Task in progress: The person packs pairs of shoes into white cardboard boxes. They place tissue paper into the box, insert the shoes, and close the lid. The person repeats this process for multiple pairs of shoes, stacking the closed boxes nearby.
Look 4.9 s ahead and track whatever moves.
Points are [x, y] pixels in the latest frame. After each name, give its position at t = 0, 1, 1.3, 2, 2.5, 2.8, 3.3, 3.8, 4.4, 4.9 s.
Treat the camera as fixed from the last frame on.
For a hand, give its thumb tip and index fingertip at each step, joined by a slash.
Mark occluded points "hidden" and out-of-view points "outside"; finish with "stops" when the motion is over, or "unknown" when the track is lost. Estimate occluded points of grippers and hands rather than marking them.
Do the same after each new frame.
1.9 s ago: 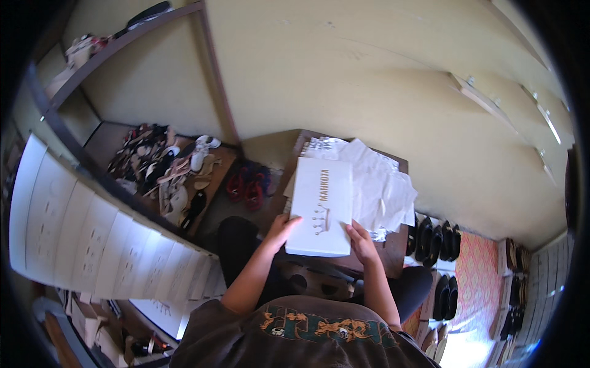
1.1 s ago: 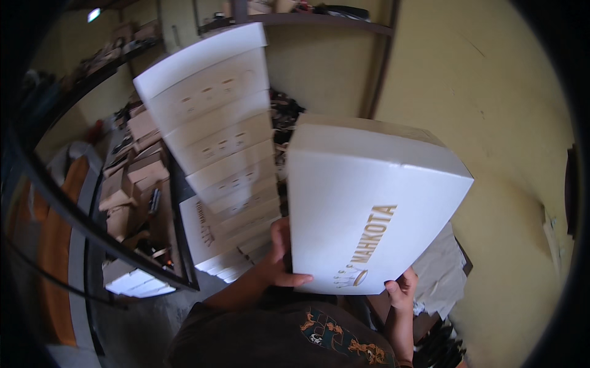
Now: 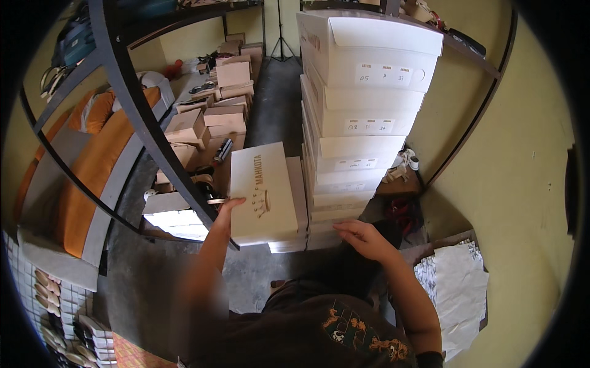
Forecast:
white MAHKOTA shoe box: [263, 193] [281, 180] [287, 187] stops
white MAHKOTA shoe box: outside outside outside outside outside outside [418, 365] [422, 367] outside outside
black flat shoe with bow: hidden hidden hidden [424, 359] [424, 359] [424, 359] [424, 359] [426, 356] outside [483, 367]
black flat shoe with bow: outside outside outside outside outside outside outside [426, 367] outside outside
left hand: [242, 199]/[252, 196] [263, 182]/[271, 183] [272, 208]/[267, 200] [424, 335]/[434, 334] outside outside outside outside outside [468, 366]/[478, 353]
right hand: [343, 236]/[335, 228] [381, 248]/[378, 239] [384, 252]/[382, 242] [439, 357]/[448, 346] outside outside outside outside outside outside

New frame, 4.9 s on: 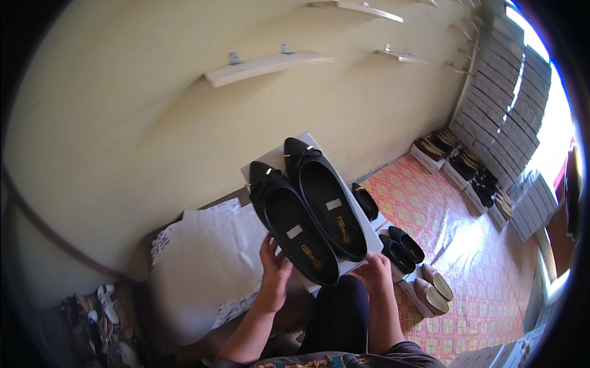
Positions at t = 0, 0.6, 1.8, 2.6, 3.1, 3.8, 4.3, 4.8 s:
white MAHKOTA shoe box: [315, 216] [191, 306] [194, 319] [188, 312] [186, 308] [192, 307] [192, 310] [162, 286]
black flat shoe with bow: [290, 225] [170, 312] [171, 325] [125, 264] [152, 236] stops
black flat shoe with bow: [326, 200] [188, 289] [190, 305] [150, 256] [167, 252] stops
left hand: [287, 264]/[270, 235] [173, 326]/[161, 308] [184, 312]/[181, 317] [139, 259]/[134, 258] [155, 247]/[156, 238] [169, 258]/[168, 263] [169, 269]/[162, 275] [130, 303]/[141, 310]
right hand: [367, 255]/[359, 252] [243, 316]/[244, 315] [237, 300]/[241, 300] [231, 320]/[229, 298] [230, 321]/[227, 300] [229, 319]/[235, 302] [227, 309]/[237, 308] [242, 268]/[231, 260]

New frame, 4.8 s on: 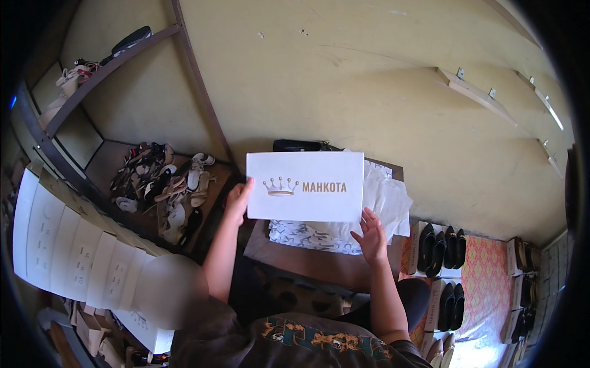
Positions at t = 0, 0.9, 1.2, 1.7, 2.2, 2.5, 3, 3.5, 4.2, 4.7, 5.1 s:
white MAHKOTA shoe box: [305, 187] [313, 225] [308, 229] [305, 227] [307, 228] [308, 227] [292, 226] [292, 227] stops
white tissue paper sheet: [372, 195] [372, 195] [372, 195] [372, 195] [372, 195] [372, 195] [372, 195] [372, 195] [372, 195] [357, 204] [357, 206]
left hand: [251, 180]/[252, 192] [292, 280]/[280, 250] [293, 281]/[282, 255] [292, 282]/[278, 253] [292, 282]/[278, 253] [293, 281]/[277, 252] [236, 259]/[237, 252] [241, 262]/[229, 244] [333, 277]/[333, 256] [335, 278]/[340, 257] [332, 274]/[338, 249]
right hand: [379, 220]/[366, 209] [337, 228]/[337, 219] [336, 229]/[332, 229] [341, 231]/[336, 230] [342, 232]/[336, 231] [338, 234]/[335, 229] [331, 240]/[337, 230] [332, 239]/[336, 228] [365, 231]/[379, 224] [362, 223]/[367, 224] [357, 226]/[363, 228]

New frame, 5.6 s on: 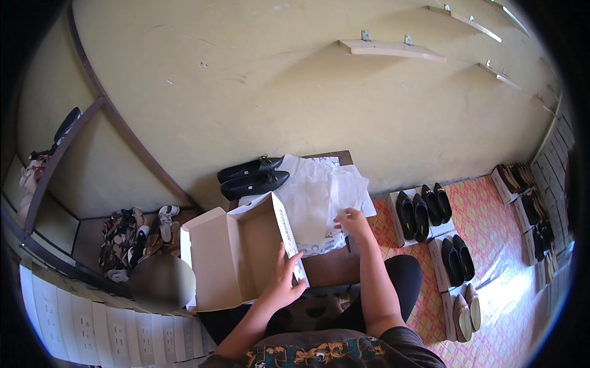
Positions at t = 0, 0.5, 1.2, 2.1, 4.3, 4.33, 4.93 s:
white tissue paper sheet: [307, 205] [306, 206] [316, 210] [280, 170] [311, 229] stops
left hand: [305, 281]/[302, 255] [297, 281]/[294, 256] [290, 278]/[285, 252] [270, 238]/[282, 235] [298, 261]/[294, 225] unknown
right hand: [336, 217]/[338, 215] [315, 224]/[321, 228] [348, 216]/[352, 211] [329, 140]/[322, 128] [367, 221]/[361, 212] [367, 221]/[361, 211] [361, 218]/[358, 211]

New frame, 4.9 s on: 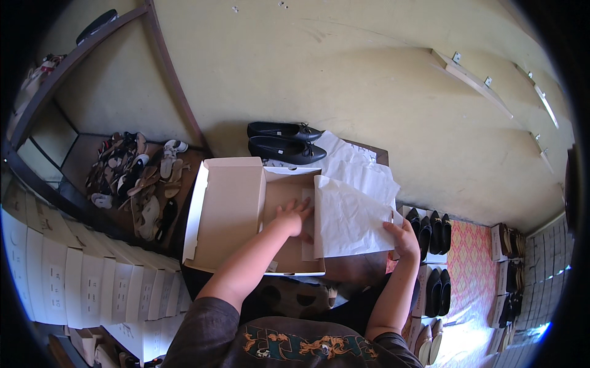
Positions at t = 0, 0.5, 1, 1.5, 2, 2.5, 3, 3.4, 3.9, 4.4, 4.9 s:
black flat shoe with bow: [284, 131] [284, 131] [284, 131] [287, 130] [285, 134] [278, 95] [273, 203] [287, 224] [299, 221] [301, 220] [309, 222]
left hand: [309, 244]/[313, 207] [308, 247]/[314, 206] [306, 242]/[311, 203] [285, 140]/[284, 138] [291, 142]/[290, 142] [269, 86]/[271, 87] [288, 203]/[273, 172] [304, 220]/[292, 194] [311, 219]/[304, 199] [305, 240]/[309, 211] [319, 246]/[324, 215]

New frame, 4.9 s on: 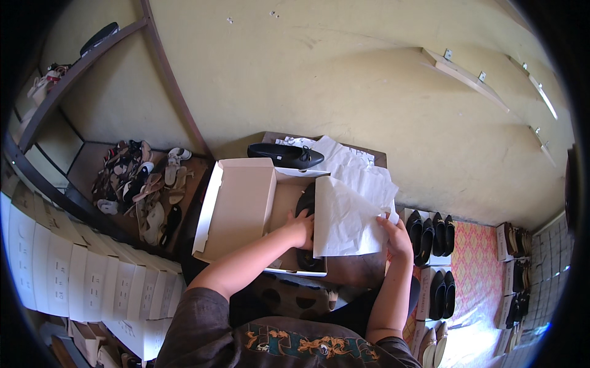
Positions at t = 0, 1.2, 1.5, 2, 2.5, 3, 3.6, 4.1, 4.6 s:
black flat shoe with bow: [286, 155] [286, 155] [286, 155] [281, 156] [283, 146] [295, 182] [308, 213] [292, 220] [288, 225]
white tissue paper sheet: [348, 220] [295, 212] [296, 211] [290, 219] [291, 219] [277, 239] [287, 233] [282, 240] [279, 238]
left hand: [317, 249]/[322, 219] [276, 218]/[274, 209] [279, 227]/[276, 216] [275, 224]/[273, 209] [274, 230]/[273, 215] [280, 202]/[283, 189] [292, 219]/[297, 215] [281, 213]/[281, 205] [274, 212]/[278, 200]
right hand: [381, 219]/[377, 213] [272, 222]/[280, 208] [273, 234]/[274, 229] [298, 160]/[296, 153] [296, 160]/[294, 153] [283, 202]/[295, 195] [304, 252]/[303, 221] [288, 256]/[284, 229] [282, 263]/[279, 235]

